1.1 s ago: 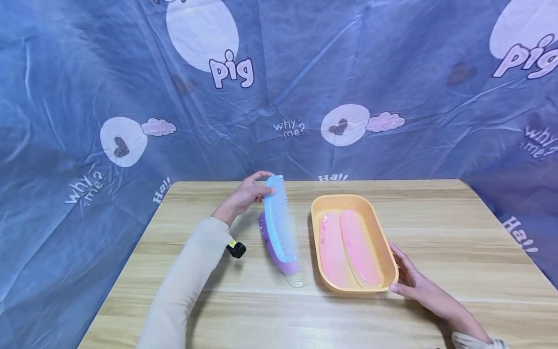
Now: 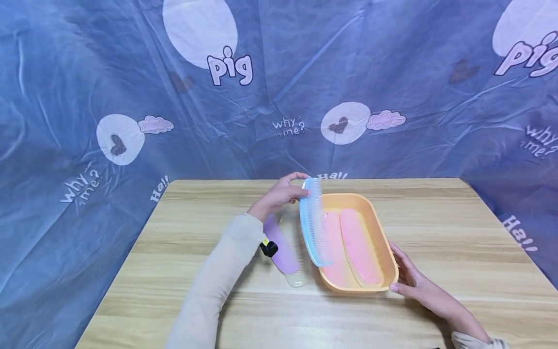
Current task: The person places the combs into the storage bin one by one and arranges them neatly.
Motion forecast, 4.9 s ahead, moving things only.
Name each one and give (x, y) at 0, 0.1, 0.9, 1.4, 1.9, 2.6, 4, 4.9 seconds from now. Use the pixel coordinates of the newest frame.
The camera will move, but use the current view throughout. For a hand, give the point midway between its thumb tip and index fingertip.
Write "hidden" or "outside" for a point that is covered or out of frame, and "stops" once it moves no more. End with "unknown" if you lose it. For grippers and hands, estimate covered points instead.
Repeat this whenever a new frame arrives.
blue comb: (315, 224) (317, 225) (327, 234) (329, 236) (329, 238) (330, 238) (332, 247) (332, 247)
left hand: (316, 188) (318, 188) (327, 197) (333, 201) (335, 204) (333, 206) (331, 205) (305, 202)

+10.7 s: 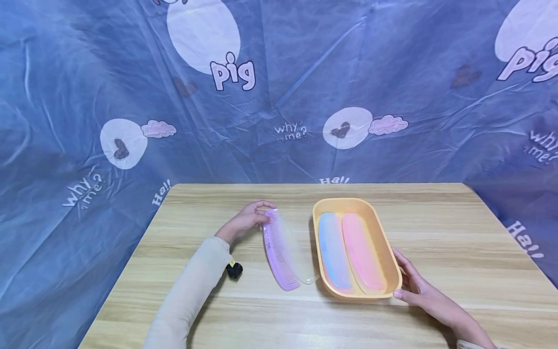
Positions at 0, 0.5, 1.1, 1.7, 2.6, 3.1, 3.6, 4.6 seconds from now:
purple comb: (279, 251) (278, 247) (280, 242) (284, 230) (305, 216) (322, 218) (338, 228) (356, 238)
left hand: (278, 217) (278, 213) (278, 205) (281, 191) (303, 178) (316, 180) (332, 188) (354, 203)

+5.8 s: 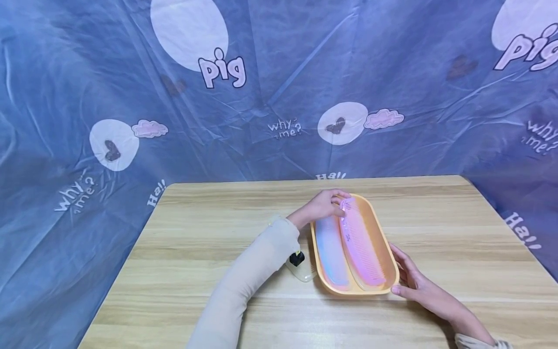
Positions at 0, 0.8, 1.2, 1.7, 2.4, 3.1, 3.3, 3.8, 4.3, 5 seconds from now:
left hand: (356, 207) (356, 209) (358, 209) (359, 208) (346, 205) (317, 200) (309, 200) (291, 204) (284, 210) (282, 217)

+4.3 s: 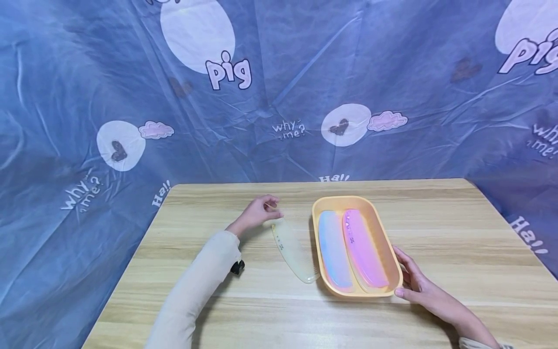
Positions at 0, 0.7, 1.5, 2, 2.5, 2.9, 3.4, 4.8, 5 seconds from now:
translucent pale yellow comb: (294, 250) (294, 250) (293, 249) (293, 248) (292, 248) (288, 248) stops
left hand: (286, 209) (284, 216) (285, 221) (284, 222) (284, 221) (279, 219) (275, 219) (276, 211) (275, 209)

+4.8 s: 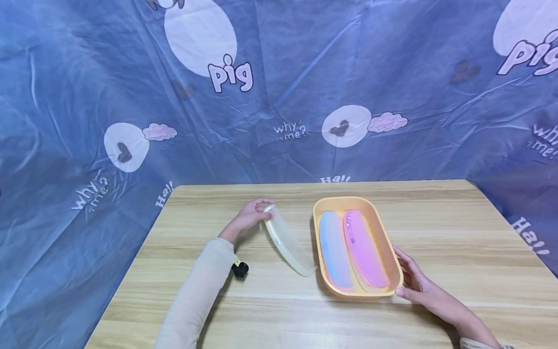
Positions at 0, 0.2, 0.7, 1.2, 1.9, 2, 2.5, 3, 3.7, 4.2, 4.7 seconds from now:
translucent pale yellow comb: (287, 242) (286, 241) (283, 238) (283, 232) (294, 220) (298, 220) (315, 225) (324, 233) (331, 239) (332, 243) (333, 246)
left hand: (278, 213) (277, 210) (275, 205) (278, 197) (290, 181) (294, 180) (317, 185) (328, 193) (337, 200) (339, 205) (338, 209)

